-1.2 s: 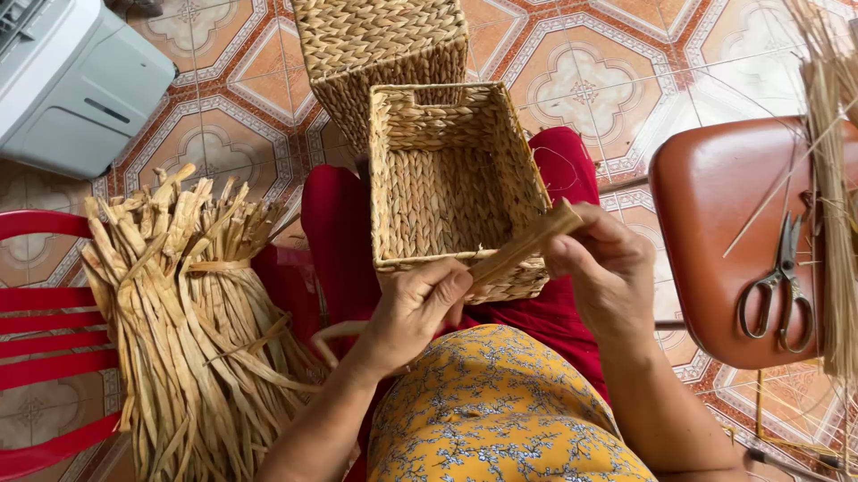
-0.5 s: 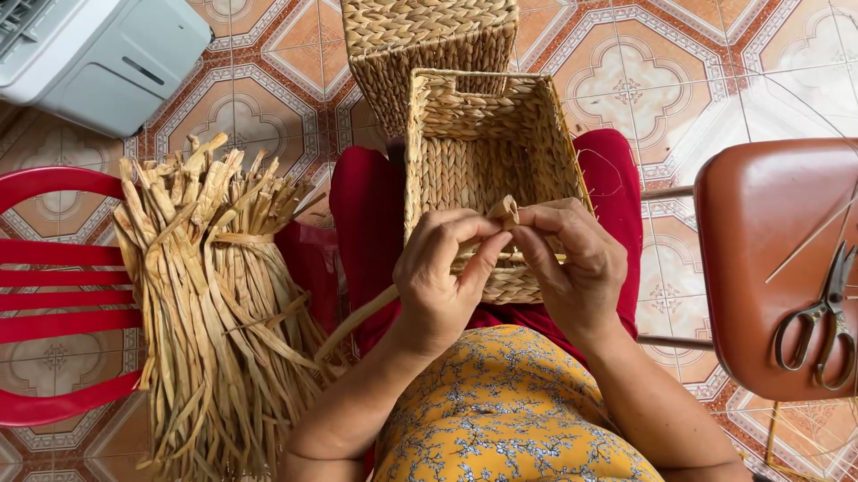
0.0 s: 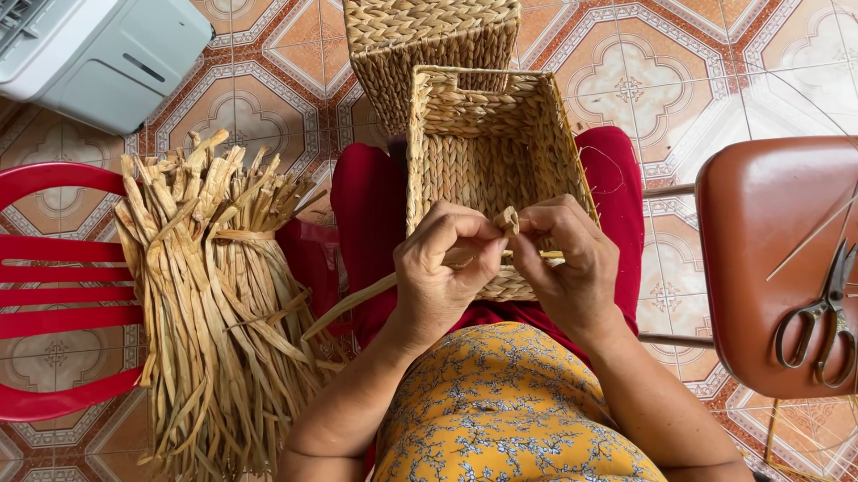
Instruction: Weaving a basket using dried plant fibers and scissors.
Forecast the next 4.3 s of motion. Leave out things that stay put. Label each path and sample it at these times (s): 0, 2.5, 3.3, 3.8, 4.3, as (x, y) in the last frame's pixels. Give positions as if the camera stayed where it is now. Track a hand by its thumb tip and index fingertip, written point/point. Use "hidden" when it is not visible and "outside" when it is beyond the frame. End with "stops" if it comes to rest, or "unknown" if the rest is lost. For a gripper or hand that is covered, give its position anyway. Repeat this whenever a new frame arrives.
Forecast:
metal scissors: (828, 308) (828, 308) (828, 308) (828, 308) (837, 334)
long dried fiber strip: (463, 252) (184, 304) (497, 272) (575, 280) (526, 258)
thin fiber offcut: hidden (509, 118) (498, 164) stops
left hand: (502, 237)/(493, 235) outside/(10, 256) (540, 212)/(546, 188) (616, 269)/(609, 272) (551, 232)/(553, 234)
right hand: (516, 230)/(528, 224) (620, 136)/(603, 137) (559, 194)/(536, 180) (658, 210)/(642, 235) (807, 379)/(826, 381)

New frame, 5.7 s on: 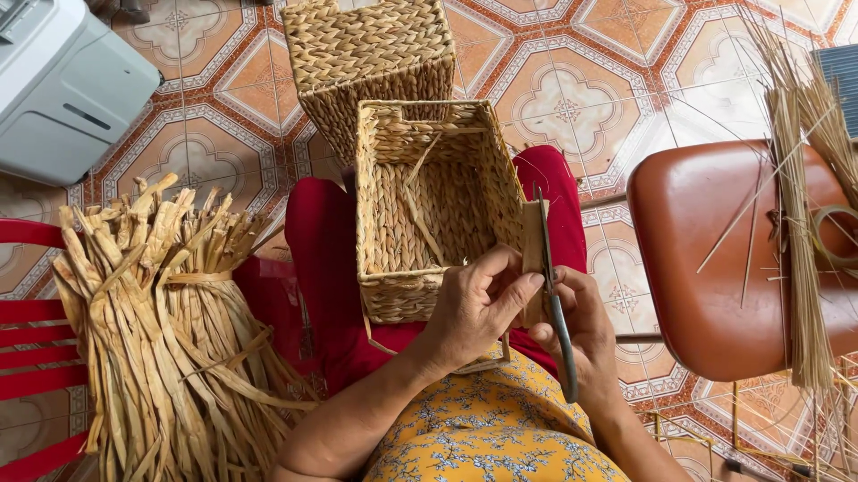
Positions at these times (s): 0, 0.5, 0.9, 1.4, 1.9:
metal scissors: (552, 297) (604, 283) (666, 267) (626, 266) (634, 281)
long dried fiber strip: (531, 288) (518, 275) (440, 243) (438, 258) (446, 255)
left hand: (534, 277)/(525, 279) (530, 266)/(533, 271) (440, 243)/(441, 238) (453, 263)/(451, 256) (463, 258)/(466, 247)
right hand: (532, 330)/(549, 274) (582, 321)/(597, 271) (680, 348)/(672, 242) (646, 345)/(627, 236) (659, 335)/(638, 261)

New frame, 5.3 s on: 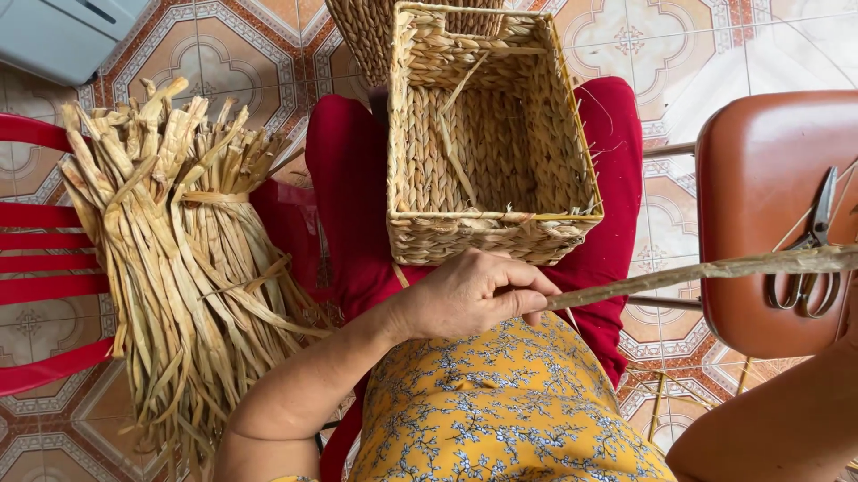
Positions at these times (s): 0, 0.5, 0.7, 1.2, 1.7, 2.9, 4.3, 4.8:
long dried fiber strip: (670, 277) (653, 294) (666, 308) (638, 296) (592, 250) (603, 241) (661, 251) (609, 140)
left hand: (543, 300)/(556, 301) (502, 278)/(497, 281) (474, 272)/(473, 284) (516, 287)/(510, 276) (496, 225)/(500, 203) (516, 221)/(514, 219) (531, 214)/(513, 213) (535, 215)/(518, 213)

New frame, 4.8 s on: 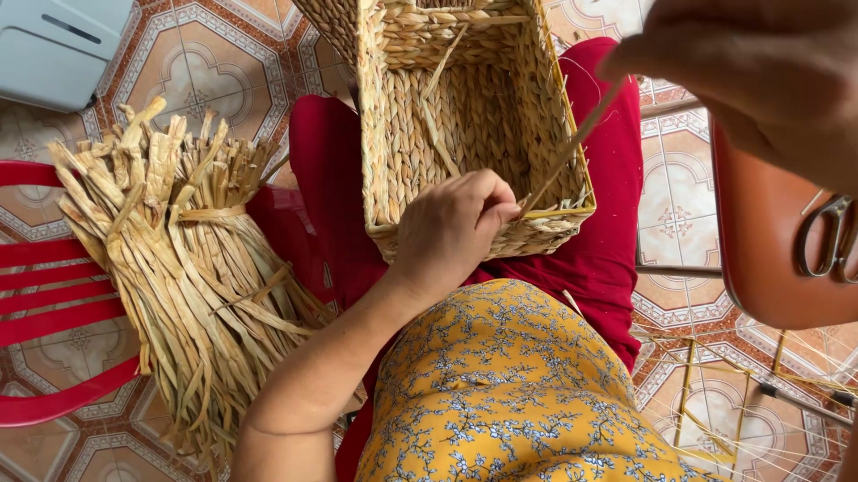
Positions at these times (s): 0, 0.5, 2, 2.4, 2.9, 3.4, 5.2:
long dried fiber strip: (590, 120) (525, 88) (557, 115) (557, 75) (544, 89) (546, 94) (509, 71)
left hand: (518, 208)/(500, 207) (512, 222)/(507, 208) (506, 209)/(507, 207) (509, 207)/(505, 201) (525, 235)/(502, 231) (507, 223)/(525, 193) (509, 198)/(521, 193)

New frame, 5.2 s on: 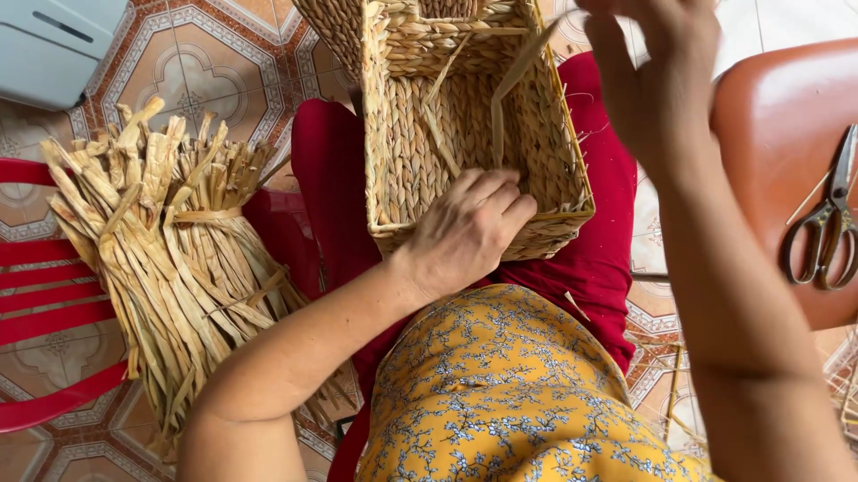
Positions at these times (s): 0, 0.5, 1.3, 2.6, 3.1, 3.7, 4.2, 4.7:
long dried fiber strip: (507, 83) (546, 80) (544, 72) (638, 69) (651, 60) (741, 219) (761, 234) (748, 183)
left hand: (509, 207)/(520, 203) (529, 217)/(542, 194) (526, 211)/(535, 197) (573, 186)/(564, 183) (551, 227)/(531, 210) (542, 237)/(534, 227) (537, 243)/(528, 217) (534, 236)/(528, 210)
right hand: (595, 23)/(599, 10) (529, 261)/(533, 235) (534, 252)/(536, 231) (731, 120)/(717, 63) outside (681, 43)/(669, 53) (582, 106)/(575, 108) (552, 124)/(545, 126)

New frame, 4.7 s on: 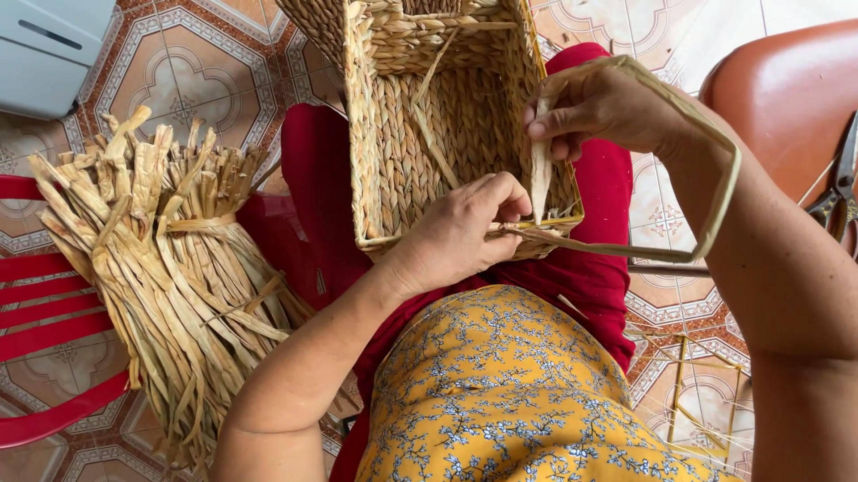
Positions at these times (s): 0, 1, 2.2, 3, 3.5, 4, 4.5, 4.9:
long dried fiber strip: (727, 181) (710, 178) (592, 107) (592, 348) (623, 348) (658, 171) (605, 95) (690, 156)
left hand: (521, 238)/(513, 212) (523, 234)/(515, 220) (525, 210)/(524, 204) (520, 208)/(505, 190) (518, 210)/(504, 197) (526, 243)/(520, 226) (533, 212)/(516, 209) (528, 230)/(514, 220)
right hand: (536, 126)/(530, 128) (531, 126)/(531, 128) (544, 257)/(539, 233) (610, 325)/(587, 310) (672, 402)/(659, 368) unknown

